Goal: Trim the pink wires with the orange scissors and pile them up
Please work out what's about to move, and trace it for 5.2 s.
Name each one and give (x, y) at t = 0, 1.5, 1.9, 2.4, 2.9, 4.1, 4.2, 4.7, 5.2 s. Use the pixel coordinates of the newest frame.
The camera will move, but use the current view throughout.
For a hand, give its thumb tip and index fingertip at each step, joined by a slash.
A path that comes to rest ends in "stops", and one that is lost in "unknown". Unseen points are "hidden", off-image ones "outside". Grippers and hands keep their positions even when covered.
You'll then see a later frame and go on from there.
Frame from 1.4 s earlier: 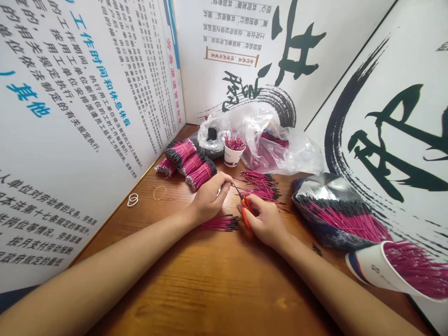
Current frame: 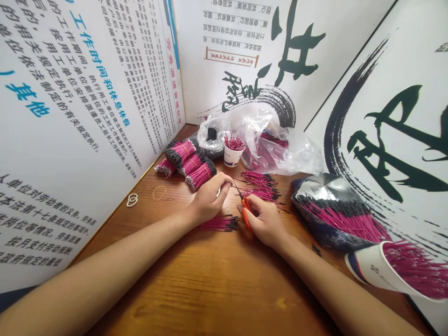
left hand: (230, 184)/(232, 189) (229, 184)/(232, 189) (228, 184)/(232, 189) (229, 184)/(232, 189) (228, 184)/(231, 190) (229, 184)/(230, 191) (229, 183)/(230, 191) (228, 182)/(228, 190) (235, 211)/(232, 214)

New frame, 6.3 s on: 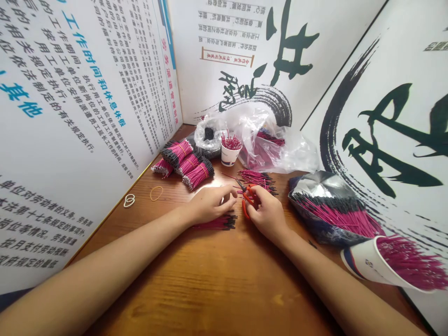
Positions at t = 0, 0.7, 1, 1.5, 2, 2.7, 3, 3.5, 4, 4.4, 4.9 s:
orange-handled scissors: (246, 197) (247, 199) (252, 198) (252, 197) (247, 202) (241, 207) stops
pink wire with black tip: (237, 193) (233, 190) (231, 188) (236, 189) (242, 190) (230, 184) stops
left hand: (235, 202)/(236, 199) (227, 186)/(221, 192) (221, 184)/(220, 188) (226, 207)/(232, 211) (239, 205)/(240, 205) (226, 183)/(228, 186) stops
right hand: (247, 202)/(245, 196) (245, 203)/(246, 203) (247, 201)/(250, 202) (247, 200)/(251, 200) (241, 207)/(248, 208) (235, 206)/(247, 213) stops

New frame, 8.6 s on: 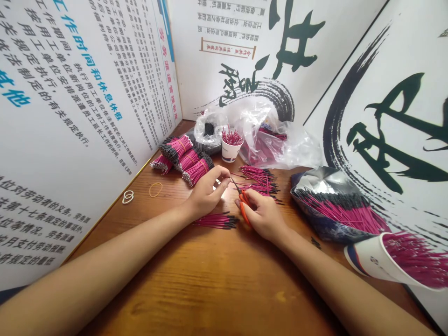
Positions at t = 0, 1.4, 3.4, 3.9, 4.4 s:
orange-handled scissors: (243, 203) (243, 201) (254, 207) stops
left hand: (230, 181)/(229, 181) (230, 181)/(229, 181) (230, 195)/(229, 196) (230, 196)/(229, 198) (232, 201)/(227, 205)

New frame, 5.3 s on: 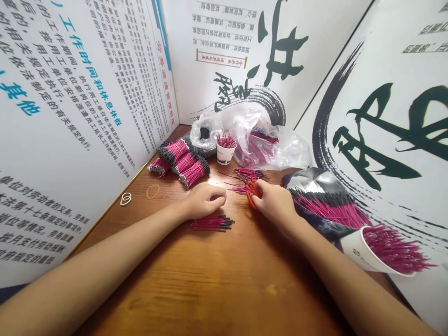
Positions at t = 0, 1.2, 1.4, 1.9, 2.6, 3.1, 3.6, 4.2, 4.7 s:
orange-handled scissors: (250, 189) (236, 200) (245, 195) (248, 198) (244, 200) (246, 195) (240, 202) stops
left hand: (223, 201)/(219, 208) (229, 195)/(221, 205) (218, 183)/(213, 195) (216, 180)/(211, 191) (233, 198)/(231, 200) (223, 183)/(225, 186) stops
right hand: (252, 193)/(255, 192) (238, 203)/(239, 207) (240, 196)/(249, 205) (239, 195)/(242, 202) (235, 198)/(239, 205) (238, 195)/(238, 198) (235, 201)/(248, 210) stops

